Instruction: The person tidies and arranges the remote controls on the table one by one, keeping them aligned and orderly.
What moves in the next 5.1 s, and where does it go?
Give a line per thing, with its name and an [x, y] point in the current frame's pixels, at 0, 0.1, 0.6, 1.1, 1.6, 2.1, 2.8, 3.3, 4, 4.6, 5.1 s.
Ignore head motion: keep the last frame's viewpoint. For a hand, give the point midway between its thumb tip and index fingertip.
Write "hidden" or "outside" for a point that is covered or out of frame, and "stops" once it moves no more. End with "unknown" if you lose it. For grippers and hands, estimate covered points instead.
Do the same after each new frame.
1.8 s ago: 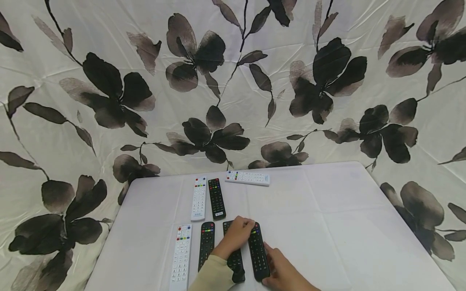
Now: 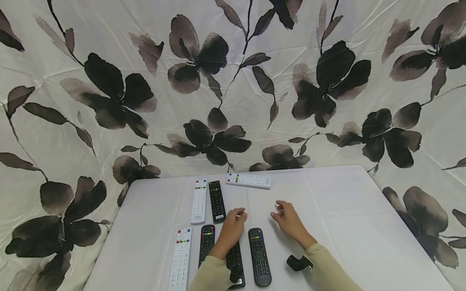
long white remote control: [249, 180] [249, 180] [249, 180] [249, 180] [254, 185] [258, 190] [265, 197] [269, 207] [273, 220] [279, 231] [283, 242]
left hand: [239, 209] [237, 207] [230, 197] [229, 190] [229, 187] [232, 189] [234, 193] [235, 201] [237, 209] [243, 209] [255, 210]
right hand: [267, 207] [268, 201] [266, 181] [262, 179] [266, 183] [271, 188] [278, 196] [284, 207] [288, 225] [289, 240] [286, 256]

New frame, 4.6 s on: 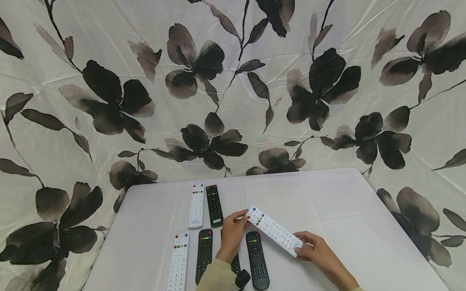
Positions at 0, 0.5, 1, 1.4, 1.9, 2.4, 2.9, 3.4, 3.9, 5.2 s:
long white remote control: [275, 231] [280, 242] [282, 251] [284, 257] [286, 258] [287, 269] stops
left hand: [240, 212] [252, 213] [261, 216] [264, 219] [267, 221] [261, 218] [244, 211] [223, 206] [205, 203] [201, 195]
right hand: [286, 242] [284, 259] [285, 269] [284, 272] [285, 272] [285, 251] [269, 228] [243, 217] [222, 214] [221, 215]

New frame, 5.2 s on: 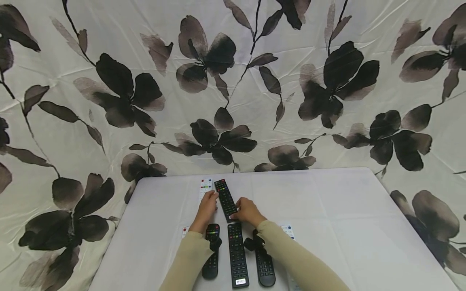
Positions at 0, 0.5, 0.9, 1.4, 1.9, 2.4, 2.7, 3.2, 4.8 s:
black remote with white label: [226, 200] [232, 202] [233, 202] [233, 197] [246, 204] [267, 220] [282, 228] [302, 240] [324, 252]
left hand: [209, 190] [212, 187] [211, 185] [210, 180] [220, 184] [238, 197] [251, 204] [271, 211] [300, 221]
right hand: [228, 211] [235, 213] [237, 214] [240, 208] [253, 215] [275, 229] [289, 238] [308, 249] unknown

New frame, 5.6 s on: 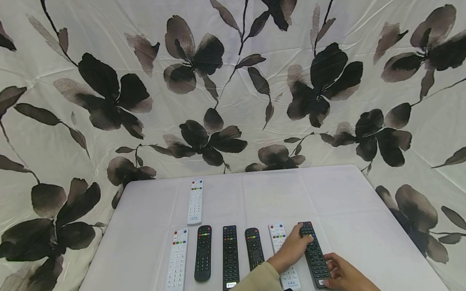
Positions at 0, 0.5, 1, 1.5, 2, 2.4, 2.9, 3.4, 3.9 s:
left hand: [301, 227] [301, 228] [285, 221] [250, 206] [217, 200] [194, 197] [174, 196] [170, 193] [174, 189]
right hand: [314, 266] [314, 265] [311, 244] [277, 223] [240, 217] [216, 214] [202, 212] [194, 211] [197, 211]

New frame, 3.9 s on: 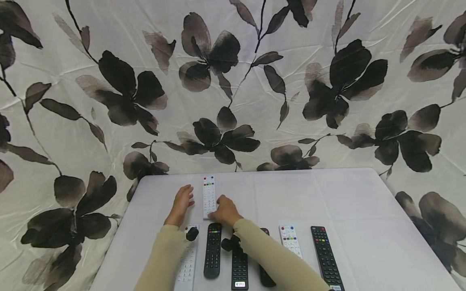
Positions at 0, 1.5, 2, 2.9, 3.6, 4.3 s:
short white remote control: [210, 197] [211, 199] [218, 199] [252, 224] [285, 241] [308, 249]
left hand: [185, 185] [188, 180] [190, 182] [219, 206] [247, 221] [270, 227]
right hand: [207, 208] [216, 209] [225, 208] [264, 231] [298, 247] [322, 255]

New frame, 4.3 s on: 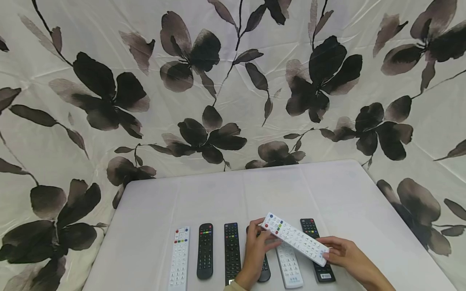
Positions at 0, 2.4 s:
short white remote control: [296, 239] [339, 248]
left hand: [261, 222] [318, 225]

